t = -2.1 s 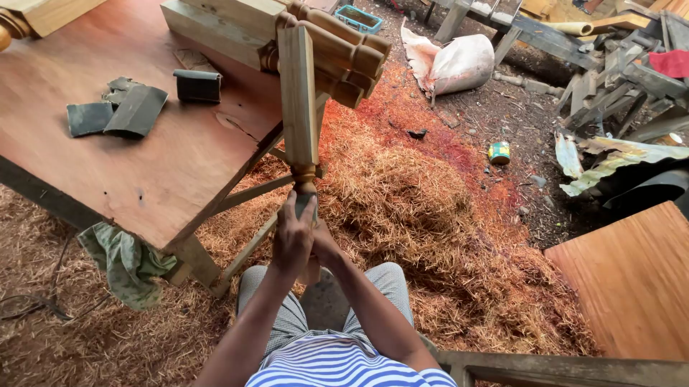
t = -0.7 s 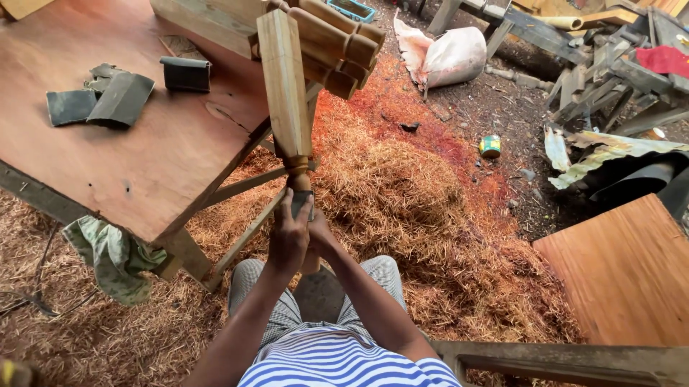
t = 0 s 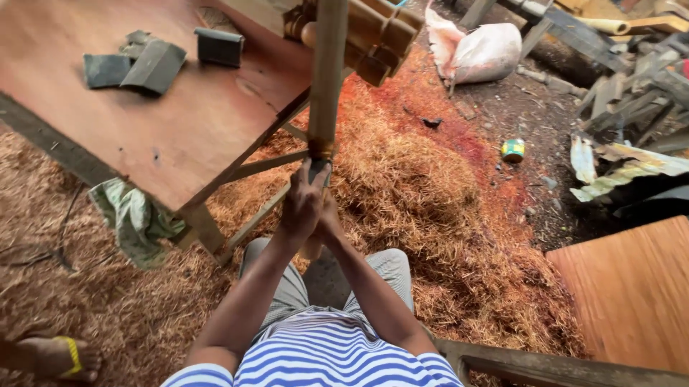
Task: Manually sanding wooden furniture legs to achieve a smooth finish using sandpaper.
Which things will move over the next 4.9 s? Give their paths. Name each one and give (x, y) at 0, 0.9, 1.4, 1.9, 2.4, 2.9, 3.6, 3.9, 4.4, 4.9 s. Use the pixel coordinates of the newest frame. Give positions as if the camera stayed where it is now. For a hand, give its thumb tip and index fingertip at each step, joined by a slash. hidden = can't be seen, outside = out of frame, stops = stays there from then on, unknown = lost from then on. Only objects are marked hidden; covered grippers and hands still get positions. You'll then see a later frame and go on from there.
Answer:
turned wooden furniture leg: (322, 134) (323, 133) (325, 133) (324, 135) (315, 135) (317, 136) (310, 140) (307, 141) (305, 140) (314, 139)
folded dark sandpaper piece: (318, 171) (321, 171) (321, 170) (321, 168) (315, 165) (316, 165) (307, 175) (299, 177) (307, 183) (297, 178)
left hand: (321, 187)/(325, 163) (326, 181)/(322, 165) (323, 184)/(327, 161) (319, 182)/(328, 162) (307, 180)/(324, 159) (304, 190)/(325, 159) (314, 182)/(313, 163) (303, 175)/(309, 161) (298, 187)/(309, 167) (298, 180)/(307, 165)
right hand: (296, 202)/(305, 191) (307, 196)/(308, 194) (306, 200)/(309, 197) (306, 200)/(309, 199) (311, 210)/(309, 195) (323, 209)/(319, 215) (305, 212)/(308, 207) (304, 213)/(308, 200) (303, 214)/(307, 196) (306, 215)/(307, 207)

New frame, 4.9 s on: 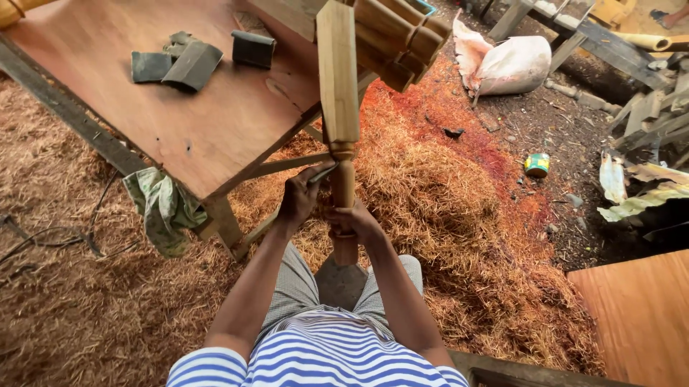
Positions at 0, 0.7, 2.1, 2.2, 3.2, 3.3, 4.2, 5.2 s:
folded dark sandpaper piece: (322, 174) (335, 179) (338, 173) (341, 173) (334, 174) (329, 174) (344, 177) (320, 167)
left hand: (322, 176)/(332, 162) (323, 180)/(342, 164) (333, 179)/(328, 157) (339, 173)/(331, 161) (327, 175)/(343, 157) (323, 175)/(337, 159) (342, 178)/(347, 161) (319, 170)/(325, 152)
right hand: (327, 211)/(328, 203) (330, 210)/(334, 196) (328, 207)/(341, 188) (329, 197)/(346, 186) (331, 210)/(334, 199) (333, 211)/(336, 201) (333, 209)/(331, 200) (335, 189)/(325, 193)

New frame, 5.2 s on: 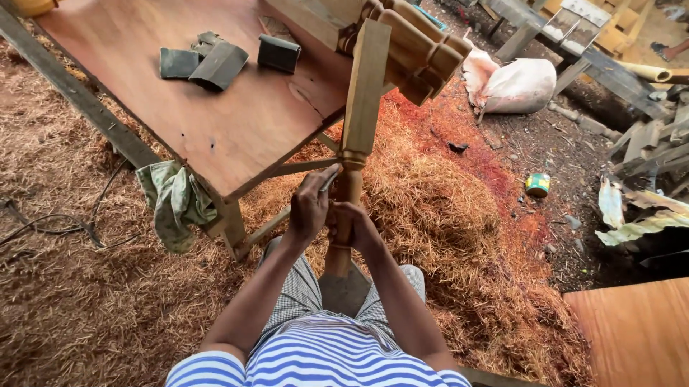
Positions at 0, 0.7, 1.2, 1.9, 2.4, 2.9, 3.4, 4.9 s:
folded dark sandpaper piece: (329, 181) (333, 190) (354, 195) (339, 185) (347, 189) (335, 188) (356, 187) (305, 211)
left hand: (328, 183)/(335, 166) (328, 199)/(344, 179) (351, 193)/(355, 182) (340, 190)/(352, 175) (353, 199)/(352, 188) (336, 189)/(348, 175) (351, 187)/(359, 170) (309, 209)/(313, 203)
right hand: (342, 203)/(332, 207) (335, 214)/(340, 209) (337, 207)/(340, 207) (350, 212)/(346, 210) (338, 211)/(348, 208) (348, 214)/(346, 211) (338, 197)/(346, 193) (356, 216)/(360, 209)

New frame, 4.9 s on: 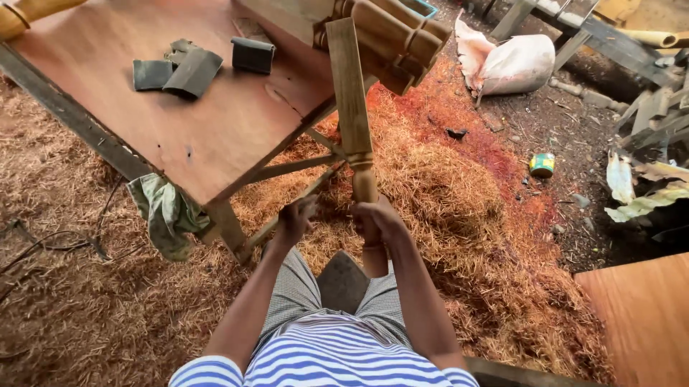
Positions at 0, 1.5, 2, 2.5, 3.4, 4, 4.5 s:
turned wooden furniture leg: (360, 151) (315, 170) (298, 146) (210, 150) (204, 135) (208, 132) (191, 133)
folded dark sandpaper piece: (305, 206) (278, 249) hidden hidden (168, 147) (167, 139) (146, 149)
left hand: (308, 205)/(313, 198) (284, 251)/(295, 239) unknown
right hand: (354, 209)/(358, 201) (321, 170)/(302, 143) (307, 160)/(276, 130) (213, 173)/(186, 137) (236, 151)/(199, 108) (224, 152)/(195, 113) (200, 155)/(184, 113)

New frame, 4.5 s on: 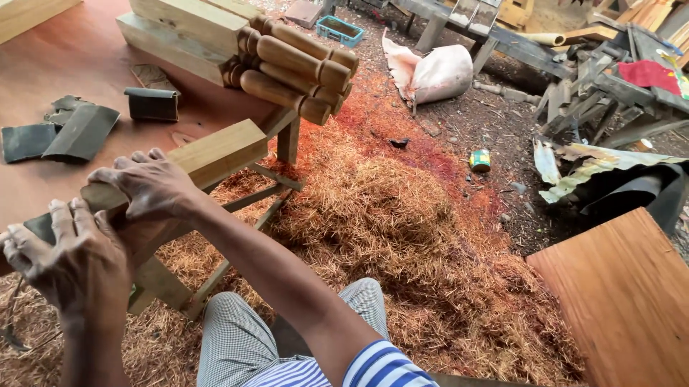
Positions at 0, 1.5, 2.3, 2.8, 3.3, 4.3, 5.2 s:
turned wooden furniture leg: (102, 198) (99, 200) (105, 197) (104, 194) (101, 195) (89, 205) (91, 204)
folded dark sandpaper piece: (45, 227) (38, 216) (22, 216) (58, 209) (50, 205) (22, 221) (43, 197)
left hand: (93, 217)/(72, 217) (76, 222)/(56, 195) (67, 231)/(56, 211) (87, 223)/(81, 208) (89, 216)/(75, 202) (69, 232)/(60, 219) (78, 186)/(77, 180)
right hand: (119, 219)/(91, 177) (130, 214)/(91, 174) (119, 224)/(88, 170) (131, 215)/(89, 171) (131, 207)/(93, 166) (111, 208)/(84, 174) (123, 204)/(100, 167)

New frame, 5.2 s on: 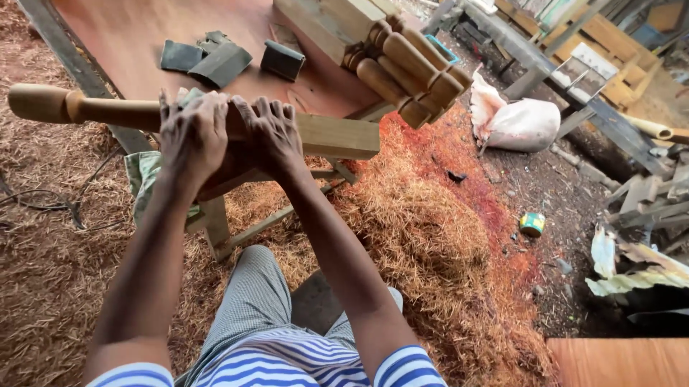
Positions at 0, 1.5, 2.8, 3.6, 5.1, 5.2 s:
turned wooden furniture leg: (221, 121) (247, 132) (251, 123) (251, 126) (243, 131) (242, 131)
folded dark sandpaper piece: (194, 101) (211, 114) (207, 115) (209, 134) (197, 113) (200, 102)
left hand: (222, 103)/(220, 98) (242, 123)/(233, 107) (237, 129)/(234, 111) (234, 152)/(228, 129) (230, 128)/(221, 112) (227, 111)/(223, 103)
right hand: (240, 132)/(240, 95) (254, 152)/(259, 109) (266, 134)/(275, 115) (272, 146)/(276, 118) (249, 159)/(261, 118) (242, 159)/(260, 117)

